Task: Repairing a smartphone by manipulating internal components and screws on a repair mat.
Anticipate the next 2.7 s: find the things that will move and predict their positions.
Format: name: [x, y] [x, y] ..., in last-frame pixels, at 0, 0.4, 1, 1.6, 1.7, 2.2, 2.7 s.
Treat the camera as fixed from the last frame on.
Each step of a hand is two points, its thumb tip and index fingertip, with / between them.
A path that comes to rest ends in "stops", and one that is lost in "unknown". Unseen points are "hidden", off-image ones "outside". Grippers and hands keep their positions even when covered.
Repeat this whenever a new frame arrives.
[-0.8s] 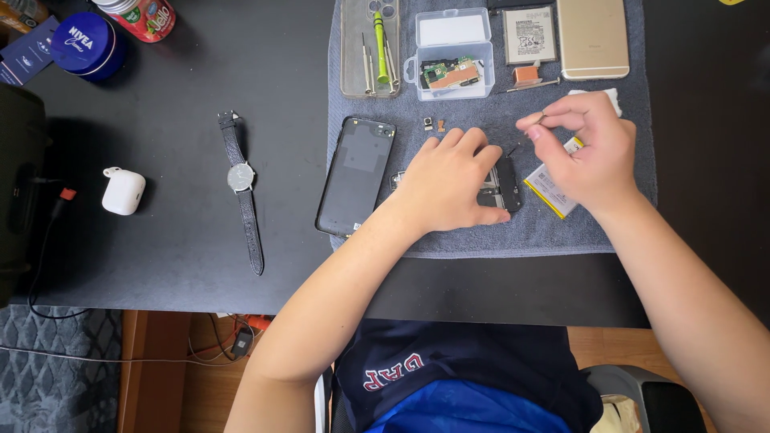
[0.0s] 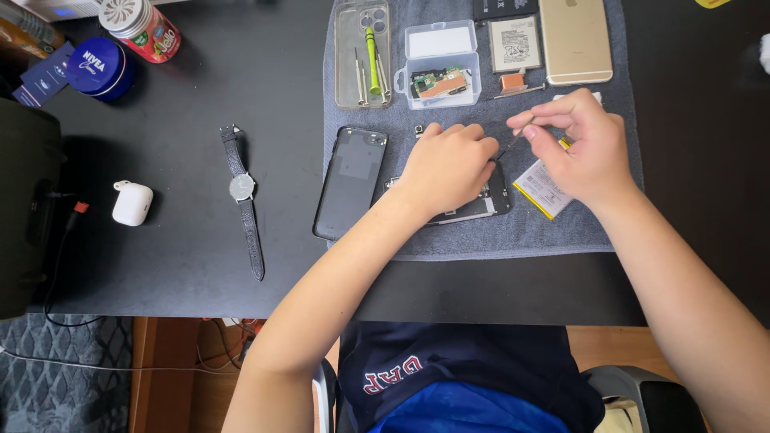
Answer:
thin metal tweezers: [517, 136] [550, 114] [570, 103] [573, 100] [574, 98] [574, 95] [513, 144]
left hand: [490, 162]/[478, 163] [490, 153]/[497, 160] [498, 176]/[502, 154] [494, 146]/[481, 130] [468, 106]/[463, 94] [451, 77]/[448, 85] [474, 212]/[482, 154]
right hand: [529, 127]/[541, 119] [563, 104]/[579, 93] [585, 92]/[604, 84] [587, 89]/[604, 81] [585, 89]/[602, 80] [579, 93]/[596, 83] [510, 143]/[521, 133]

